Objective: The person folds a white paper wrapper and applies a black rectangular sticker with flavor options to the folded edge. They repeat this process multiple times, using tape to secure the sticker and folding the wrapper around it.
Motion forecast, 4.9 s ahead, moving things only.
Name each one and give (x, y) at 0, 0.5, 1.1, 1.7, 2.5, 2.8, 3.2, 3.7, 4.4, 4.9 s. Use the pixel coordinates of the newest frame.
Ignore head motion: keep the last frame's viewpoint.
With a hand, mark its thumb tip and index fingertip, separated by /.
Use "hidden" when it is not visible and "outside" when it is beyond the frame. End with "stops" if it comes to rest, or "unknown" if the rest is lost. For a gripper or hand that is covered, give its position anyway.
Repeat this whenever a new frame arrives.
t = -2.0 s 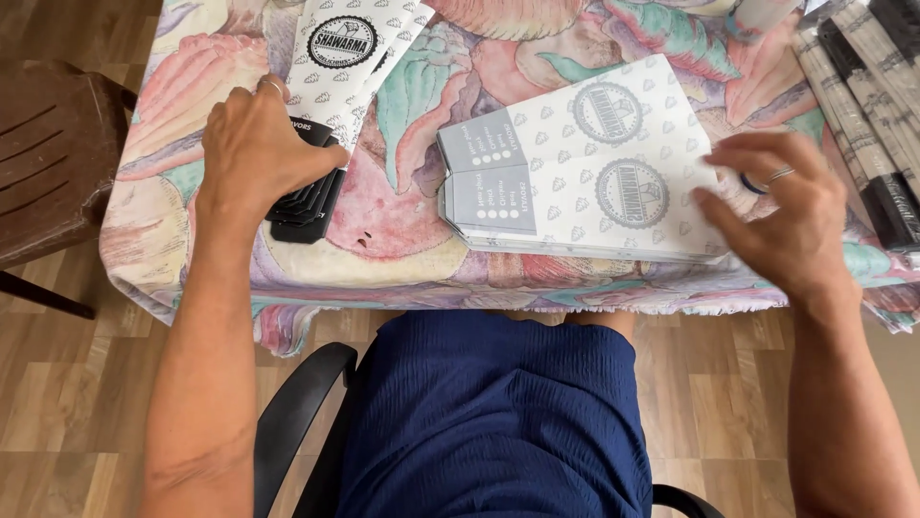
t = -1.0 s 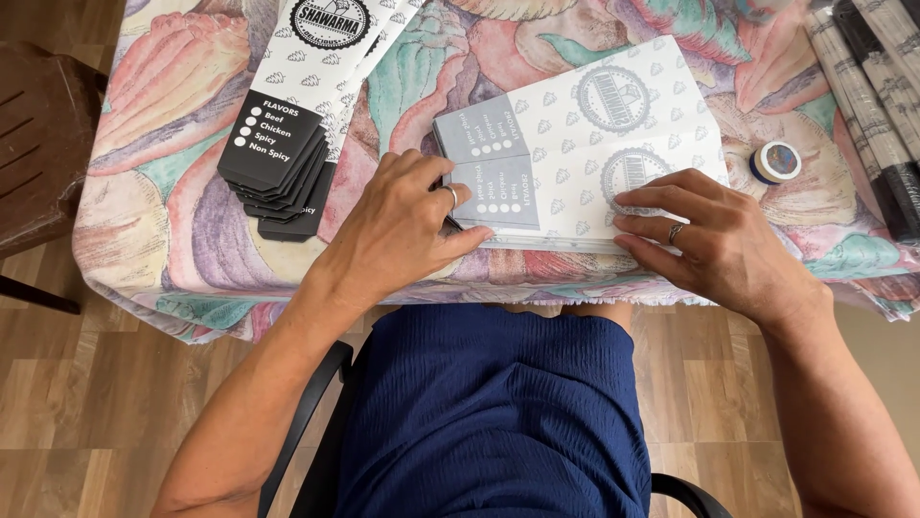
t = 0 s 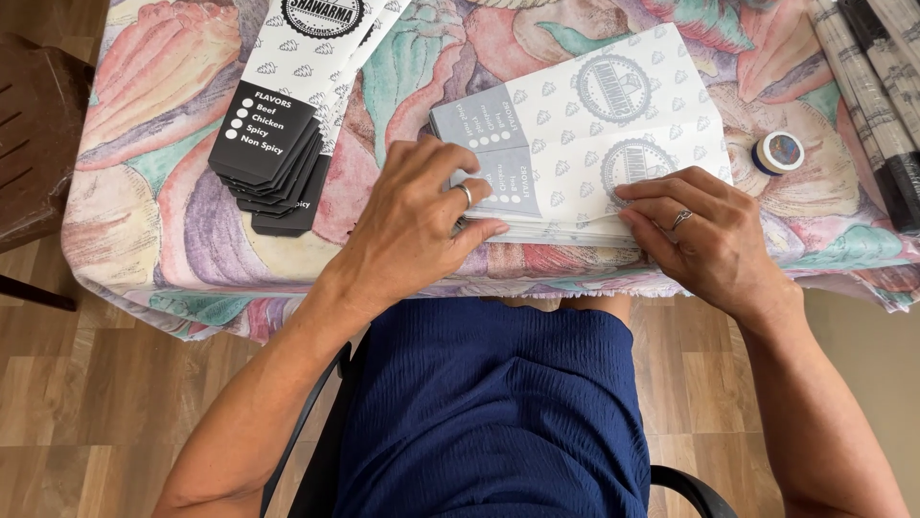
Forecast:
left hand: (502, 231)/(481, 193) (502, 221)/(496, 203) (497, 224)/(497, 205) (499, 213)/(491, 199) (492, 214)/(480, 210) (469, 210)/(459, 212) (466, 201)/(453, 210) (463, 207)/(446, 197) (490, 236)/(515, 205) (549, 271)/(554, 204)
right hand: (624, 211)/(630, 212) (625, 211)/(628, 214) (629, 222)/(626, 217) (613, 216)/(620, 219) (540, 212)/(544, 212) (542, 216)/(546, 219) (546, 207)/(547, 209) (550, 215)/(552, 203) (599, 209)/(604, 206) (589, 215)/(592, 210)

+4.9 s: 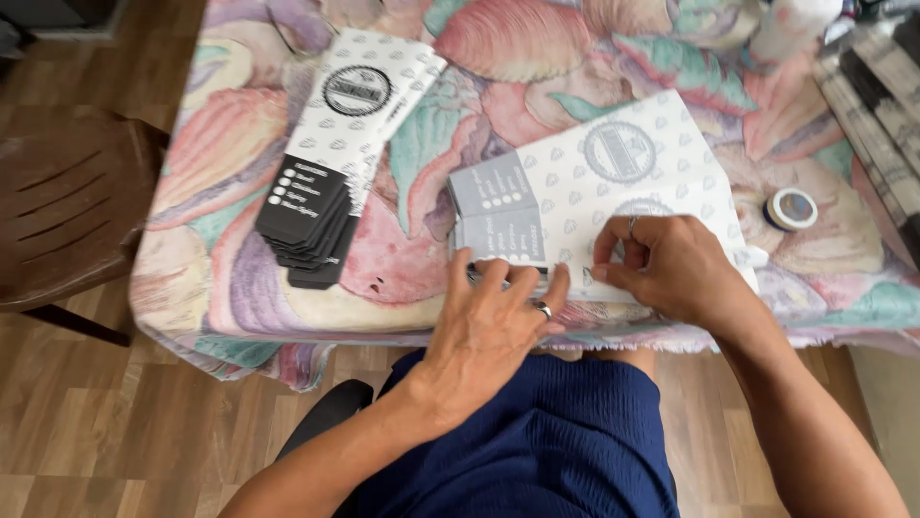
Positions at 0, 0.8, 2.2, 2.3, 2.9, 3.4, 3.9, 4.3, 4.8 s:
small round jar with white rim: (789, 210) (789, 210) (789, 210) (789, 210) (653, 280) (648, 284) (647, 285) (561, 275) (519, 268)
left hand: (562, 327)/(563, 264) (574, 349)/(591, 264) (564, 358)/(625, 270) (561, 359)/(624, 270) (560, 359)/(621, 272) (560, 346)/(621, 271) (545, 299)/(619, 267) (541, 331)/(532, 266) (556, 333)/(533, 260)
right hand: (602, 272)/(605, 268) (641, 275)/(647, 269) (708, 279)/(726, 266) (724, 283)/(735, 262) (637, 308)/(635, 277) (632, 308)/(638, 284) (632, 308)/(632, 279) (547, 298)/(554, 260) (525, 298)/(540, 197)

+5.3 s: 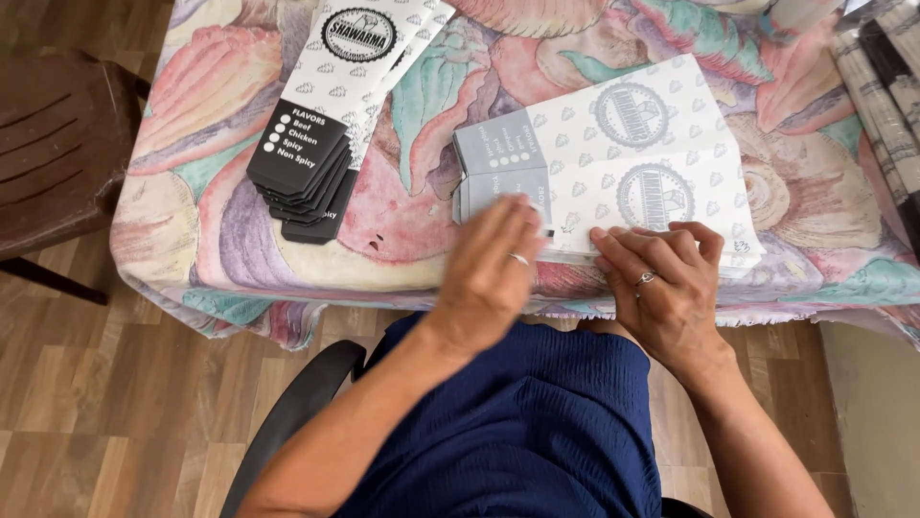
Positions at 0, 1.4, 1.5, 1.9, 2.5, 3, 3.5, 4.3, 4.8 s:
left hand: (540, 239)/(545, 221) (473, 209)/(465, 237) (491, 188)/(480, 213) (508, 243)/(519, 243) (552, 225)/(541, 182) (565, 249)/(534, 198) (571, 245)/(530, 218) (479, 192)/(507, 177) (476, 173)/(499, 179)
right hand: (598, 251)/(595, 237) (599, 240)/(603, 232) (599, 235)/(605, 228) (606, 209)/(621, 225) (575, 195)/(587, 205) (580, 81)/(581, 77) (580, 205)/(581, 212) (625, 223)/(626, 220) (690, 242)/(691, 236)

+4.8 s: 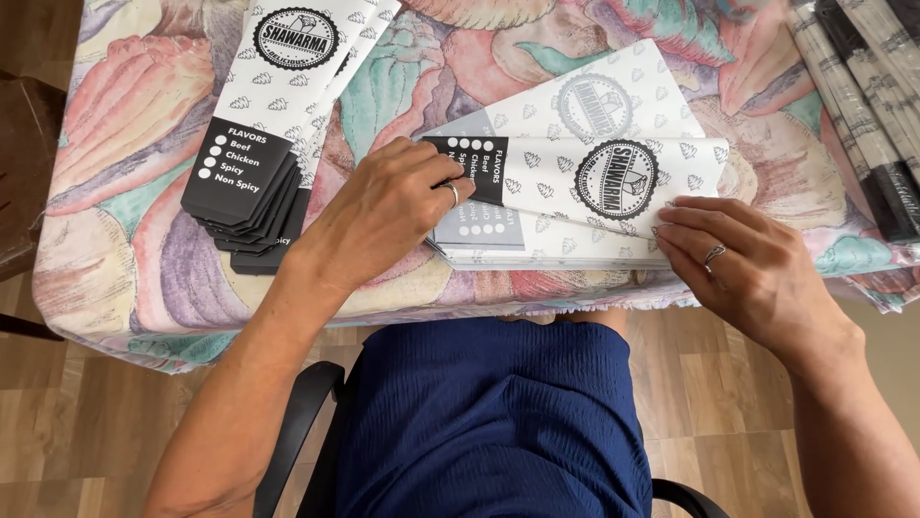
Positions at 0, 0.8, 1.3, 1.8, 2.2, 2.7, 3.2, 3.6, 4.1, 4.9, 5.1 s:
white shawarma paper wrapper: (581, 177) (588, 186) (563, 190) (556, 188) (539, 177) (547, 182) (547, 194) (560, 185) (551, 195) (591, 201) (547, 105)
small round jar with white rim: (373, 215) (373, 215) (373, 215) (360, 217) (508, 154) (574, 141) (466, 144) (655, 134) (416, 145) (778, 156) (778, 160)
left hand: (435, 183)/(460, 189) (480, 196)/(509, 196) (583, 303)/(560, 205) (561, 290)/(543, 247) (554, 302)/(557, 208) (552, 304)/(555, 208) (559, 306)/(559, 210) (554, 306)/(559, 210) (559, 304)/(565, 209) (505, 191)/(591, 201) (442, 96)/(507, 30)
right hand: (661, 241)/(662, 235) (659, 239)/(663, 232) (693, 238)/(637, 236) (369, 235)/(349, 215) (514, 171)/(494, 149) (581, 156)/(561, 135) (475, 160)/(454, 145) (654, 154)/(644, 123) (419, 157)/(402, 149) (769, 168)/(780, 133) (758, 175)/(780, 135)

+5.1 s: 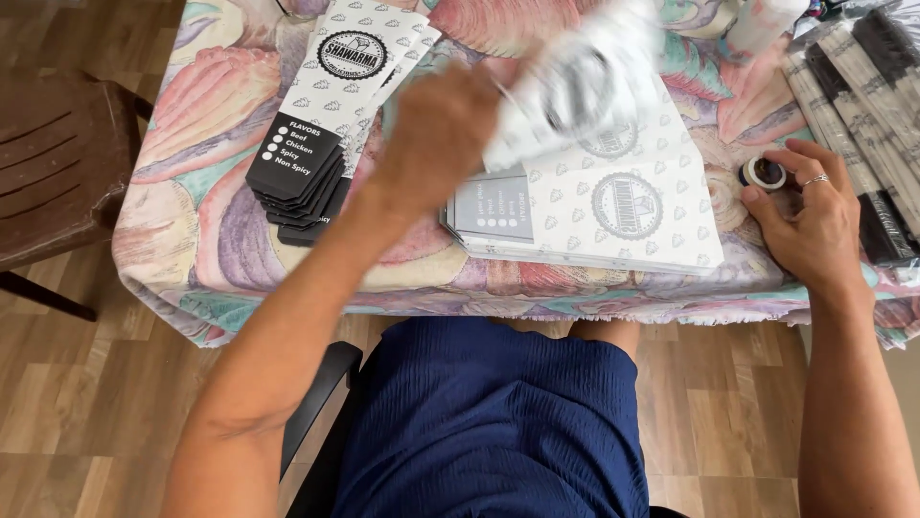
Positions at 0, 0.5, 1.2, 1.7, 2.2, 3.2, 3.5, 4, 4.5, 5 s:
white shawarma paper wrapper: (553, 98) (341, 95) (331, 101) stops
left hand: (469, 102)/(527, 49) (345, 106)/(298, 105) (444, 171)/(406, 111) (516, 254)/(515, 218) (520, 251)/(519, 215) (520, 248)/(521, 215) (486, 255)/(486, 176) (472, 250)/(459, 169) (478, 245)/(461, 203) (479, 253)/(461, 203)
right hand: (751, 192)/(771, 157) (760, 176)/(779, 148) (608, 254)/(603, 234) (613, 246)/(606, 235) (616, 246)/(607, 235) (607, 249)/(606, 235) (610, 266)/(615, 223) (674, 278)/(710, 211) (655, 268)/(687, 192) (538, 248)/(540, 230)

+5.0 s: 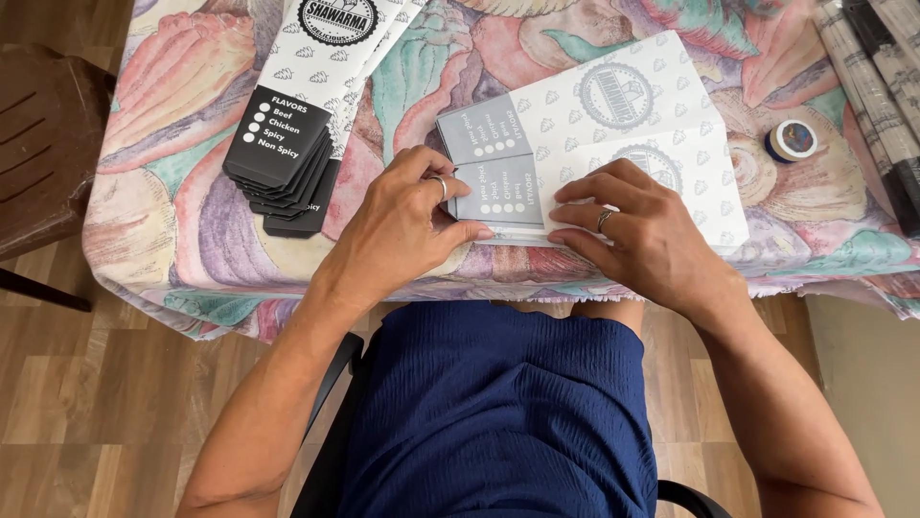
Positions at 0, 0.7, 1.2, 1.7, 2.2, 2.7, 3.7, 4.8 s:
left hand: (487, 237)/(466, 183) (485, 235)/(467, 186) (486, 233)/(466, 184) (486, 230)/(464, 184) (486, 235)/(467, 183) (501, 231)/(493, 197) (480, 218)/(468, 223) (473, 202)/(488, 204)
right hand: (553, 232)/(555, 212) (559, 225)/(554, 213) (560, 226)/(554, 215) (555, 229)/(555, 217) (559, 229)/(554, 218) (556, 217)/(557, 212) (554, 222)/(558, 231) (557, 214)/(563, 212)

